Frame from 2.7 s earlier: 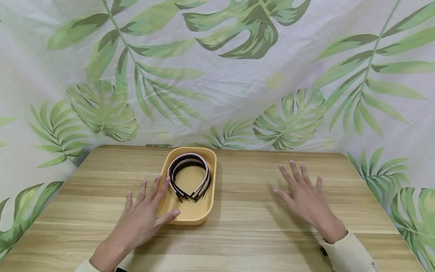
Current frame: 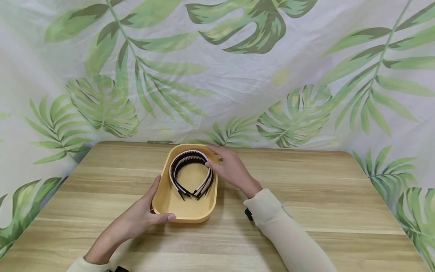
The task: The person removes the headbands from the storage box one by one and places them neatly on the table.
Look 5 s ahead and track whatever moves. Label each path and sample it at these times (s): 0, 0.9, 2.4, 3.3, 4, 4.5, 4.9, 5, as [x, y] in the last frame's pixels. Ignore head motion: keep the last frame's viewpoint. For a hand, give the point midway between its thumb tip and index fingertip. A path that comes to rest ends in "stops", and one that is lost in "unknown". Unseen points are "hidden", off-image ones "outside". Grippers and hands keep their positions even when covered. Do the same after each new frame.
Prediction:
pale pink toothed headband: [190, 151] [190, 151] [191, 150] [192, 150] [192, 149] [193, 146] [200, 144] [201, 144]
right hand: [199, 154] [192, 149] [189, 152] [189, 152] [190, 150] [191, 149] [198, 146] [199, 146]

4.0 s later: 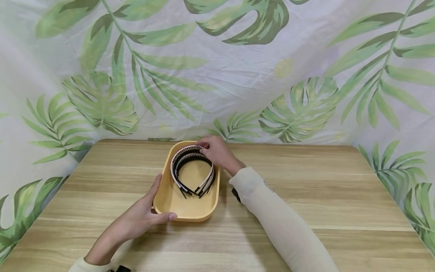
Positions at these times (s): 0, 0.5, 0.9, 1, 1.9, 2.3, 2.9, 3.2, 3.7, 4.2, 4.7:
pale pink toothed headband: [192, 147] [193, 144] [200, 142] [201, 142] [224, 138] [232, 136] [239, 137] [239, 139] [241, 140] [243, 143] [243, 144]
right hand: [190, 148] [191, 146] [198, 144] [200, 143] [224, 139] [233, 138] [241, 138] [241, 139] [241, 140] [243, 143] [243, 144]

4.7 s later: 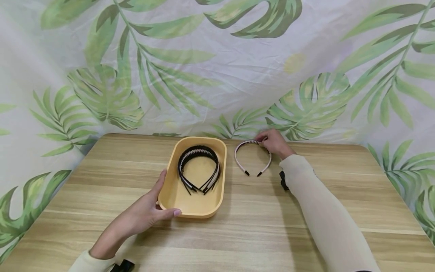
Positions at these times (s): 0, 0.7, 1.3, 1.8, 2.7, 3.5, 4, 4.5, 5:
right hand: [249, 142] [249, 142] [251, 139] [249, 142] [239, 147] [223, 148] [210, 148] [201, 148] [198, 148]

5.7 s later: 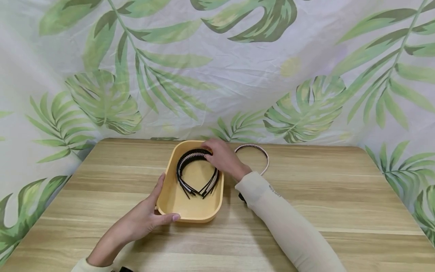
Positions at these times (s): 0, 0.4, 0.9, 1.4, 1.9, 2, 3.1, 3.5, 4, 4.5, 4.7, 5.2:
black toothed headband: [197, 150] [197, 150] [197, 150] [197, 149] [197, 149] [197, 149] [201, 144] [205, 142] [216, 139] [231, 136] [238, 135] [253, 133]
right hand: [195, 151] [195, 150] [195, 150] [196, 150] [196, 149] [196, 149] [201, 146] [206, 144] [215, 141] [231, 138] [237, 137] [254, 136]

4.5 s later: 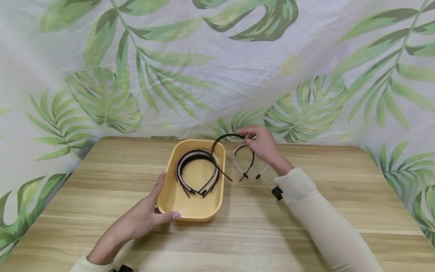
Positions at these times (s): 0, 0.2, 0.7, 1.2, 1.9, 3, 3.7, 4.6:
black toothed headband: [232, 135] [238, 134] [253, 132] [270, 134] [284, 139] [285, 146] [285, 147] [281, 148]
right hand: [231, 137] [237, 137] [254, 135] [270, 137] [284, 143] [286, 150] [287, 150] [282, 147]

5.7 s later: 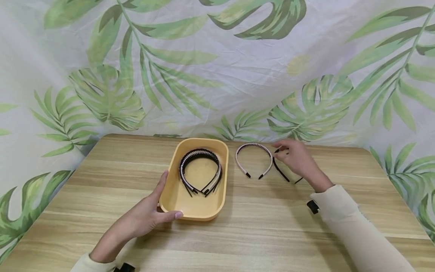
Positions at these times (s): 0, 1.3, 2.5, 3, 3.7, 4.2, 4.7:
right hand: [264, 150] [226, 155] [207, 155] [201, 153] stops

